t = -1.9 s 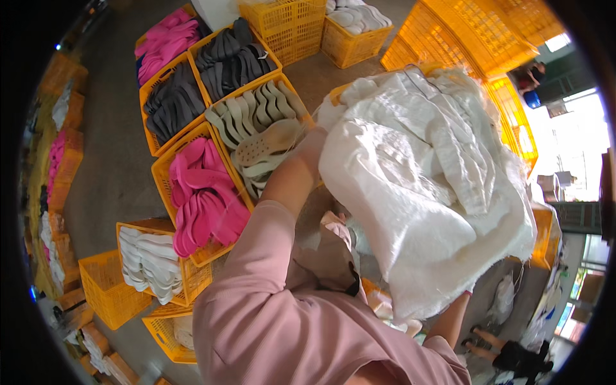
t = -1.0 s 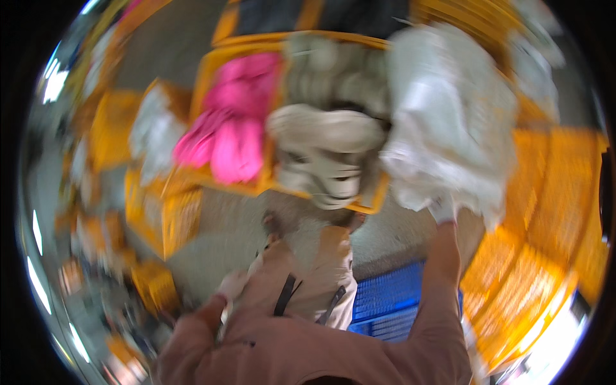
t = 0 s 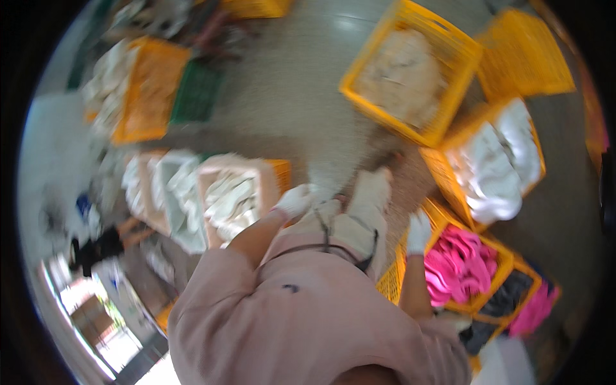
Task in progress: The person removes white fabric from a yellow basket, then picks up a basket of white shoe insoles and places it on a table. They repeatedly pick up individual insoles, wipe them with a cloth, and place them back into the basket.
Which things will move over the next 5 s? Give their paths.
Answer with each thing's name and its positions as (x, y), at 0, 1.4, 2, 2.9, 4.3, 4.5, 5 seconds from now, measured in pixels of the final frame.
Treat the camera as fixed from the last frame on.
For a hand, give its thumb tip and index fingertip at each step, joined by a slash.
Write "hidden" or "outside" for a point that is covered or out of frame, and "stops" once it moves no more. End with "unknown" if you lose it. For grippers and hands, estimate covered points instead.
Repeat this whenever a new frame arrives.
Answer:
white fabric sack: (402, 77) outside outside outside outside outside outside
yellow plastic basket: (255, 6) (255, 6) (255, 6) (255, 6) (274, 8) outside outside
left hand: (313, 198)/(309, 196) outside outside outside outside outside outside/(243, 0)
right hand: (412, 215)/(416, 210) outside outside outside outside outside (354, 5)/(357, 13)

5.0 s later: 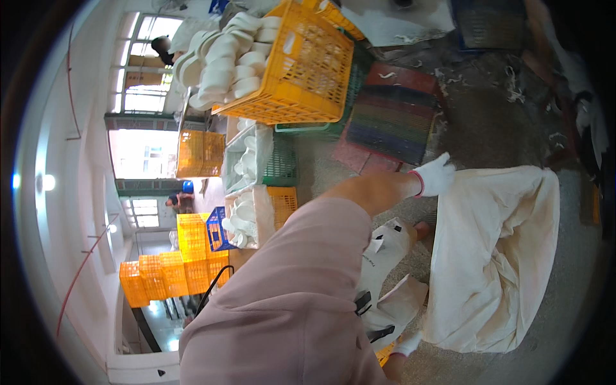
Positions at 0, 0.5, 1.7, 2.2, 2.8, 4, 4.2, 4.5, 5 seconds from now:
white fabric sack: (493, 258) (494, 250) (515, 173) (534, 193) stops
yellow plastic basket: (486, 260) (483, 253) (506, 164) (509, 312) stops
yellow plastic basket: (370, 349) (370, 349) (370, 349) (339, 367) (345, 351) (344, 360) stops
white fabric sack: hidden hidden hidden (347, 344) (347, 344) outside outside outside outside
left hand: (442, 182)/(443, 180) (431, 178)/(431, 171) (448, 191)/(446, 190) (433, 265)/(436, 251) outside outside outside outside outside
right hand: (412, 331)/(410, 327) (419, 336)/(415, 338) (462, 263)/(473, 264) (345, 352)/(343, 354) (345, 343)/(343, 341) outside outside outside outside

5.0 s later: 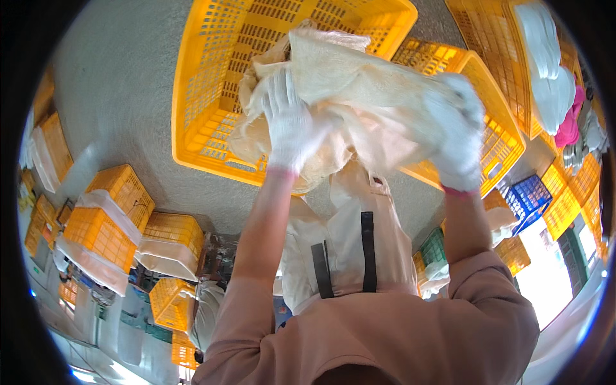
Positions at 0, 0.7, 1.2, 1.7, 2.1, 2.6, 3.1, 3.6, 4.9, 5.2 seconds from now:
yellow plastic basket: (269, 82) (269, 82) (313, 99) (298, 88) (291, 91) (275, 69) (294, 66) (326, 43) (337, 5) (337, 5)
white fabric sack: (346, 106) (261, 41) (279, 46) (289, 68) (292, 83) (274, 63) (261, 48) (304, 30) outside outside
white fabric sack: (449, 134) (449, 134) (449, 134) (449, 134) (449, 134) (449, 134) (436, 116) (496, 168) (430, 169) (261, 182)
left hand: (329, 110)/(287, 70) (171, 186)/(172, 180) (238, 162)/(242, 160) (302, 190)/(299, 178) (324, 205)/(317, 200) (273, 171)/(272, 168) (267, 171)/(263, 164) (328, 143)/(318, 137) (383, 198)/(385, 197) (202, 214)/(202, 209)
right hand: (425, 99)/(424, 86) outside outside (417, 40)/(416, 42) (391, 54)/(390, 52) (390, 151)/(390, 144) (411, 127)/(417, 122) (493, 194)/(492, 190) (419, 267)/(421, 253) (409, 249)/(419, 233)

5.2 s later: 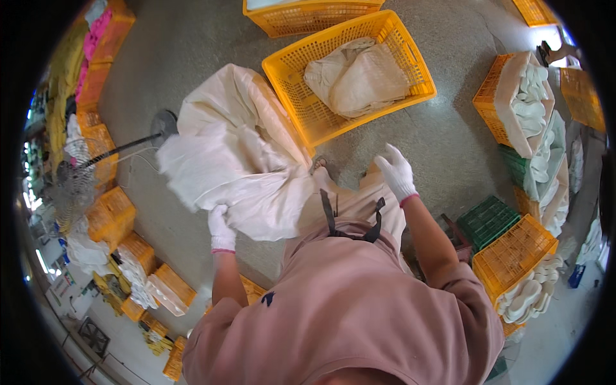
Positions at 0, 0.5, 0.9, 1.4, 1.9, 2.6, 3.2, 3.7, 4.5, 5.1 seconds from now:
white fabric sack: (241, 183) (261, 173) (272, 201) (270, 190) (272, 178) (281, 62) (318, 76) (342, 70) (347, 77) (387, 85)
bundle of white fabric sacks: (356, 77) (356, 77) (358, 81) (350, 76) (344, 86) (419, 210) (497, 238) (483, 236) (486, 229) (483, 219)
left hand: (226, 207)/(225, 204) (243, 215)/(238, 213) (262, 243)/(262, 238) (259, 231)/(259, 229) (250, 220)/(250, 216) (260, 73)/(264, 76) (323, 100)/(332, 92) (353, 104)/(351, 88) (347, 87)/(338, 87) (320, 96)/(314, 84)
right hand: (378, 159)/(388, 145) (362, 105)/(353, 79) (365, 95)/(364, 88) (357, 81)/(351, 70) (360, 111)/(359, 101) (449, 252)/(452, 247) (512, 251)/(511, 256) (504, 249)/(504, 252) (511, 224)/(512, 222) (430, 90)/(420, 81)

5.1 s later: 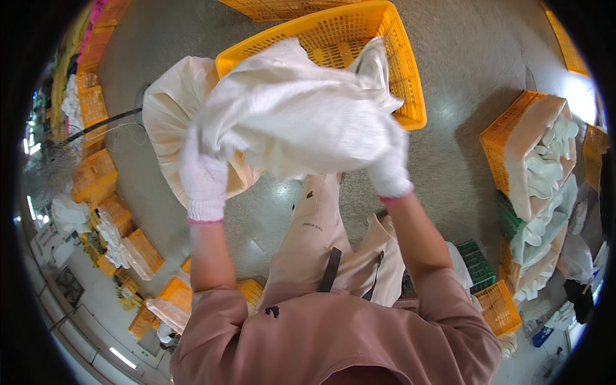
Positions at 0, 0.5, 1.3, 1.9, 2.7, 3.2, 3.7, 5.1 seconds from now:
yellow plastic basket: (327, 63) (327, 63) (327, 63) (327, 63) (345, 101) (347, 109) (342, 89) (474, 228)
yellow plastic basket: (197, 135) (197, 135) (197, 135) (197, 135) (197, 135) (197, 135) (197, 135) (229, 116)
white fabric sack: (183, 125) (183, 125) (183, 125) (183, 125) (183, 125) (183, 125) (183, 125) (203, 120)
white fabric sack: (298, 116) (351, 116) (375, 114) (337, 88) (359, 104) (345, 110) (352, 86) (484, 239)
left hand: (196, 137)/(206, 115) (304, 119)/(296, 111) (277, 36)/(272, 36) (220, 67)/(216, 68) (233, 62)/(229, 63) (294, 171)/(295, 168) (262, 142)/(268, 141) (263, 144)/(257, 142)
right hand: (372, 124)/(366, 108) (410, 88)/(430, 85) (435, 85)/(436, 65) (410, 23)/(419, 27) (466, 104)/(471, 104) (439, 154)/(437, 146) (418, 140)/(414, 139) (397, 209)/(396, 215)

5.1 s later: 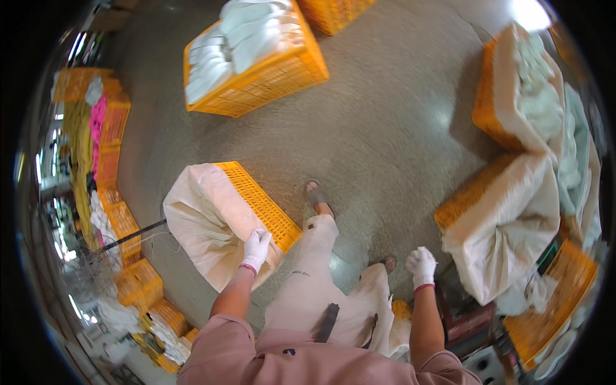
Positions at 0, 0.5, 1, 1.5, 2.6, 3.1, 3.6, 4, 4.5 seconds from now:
yellow plastic basket: (241, 217) (226, 208) (267, 241) (267, 241) (267, 241) (267, 241) (267, 241) hidden hidden
white fabric sack: (217, 226) (208, 221) (252, 266) (252, 266) (252, 266) (252, 266) (252, 266) hidden hidden
yellow basket of white insoles: (252, 56) (252, 56) (257, 61) (252, 75) (494, 202) (538, 231) (534, 228) (539, 247) (541, 239)
left hand: (271, 234)/(267, 234) (216, 184)/(215, 186) (189, 84)/(190, 90) (181, 69)/(186, 71) (581, 113)/(570, 111) (597, 193)/(592, 191) (588, 167)/(584, 166) (593, 178)/(588, 180) (594, 172)/(588, 167)
right hand: (421, 247)/(421, 253) (336, 73)/(342, 74) (303, 23)/(307, 24) (299, 57)/(304, 64) (393, 323)/(398, 317) (484, 311)/(481, 307) (479, 293)/(473, 288) (474, 291)/(466, 287) (477, 279)/(471, 276)

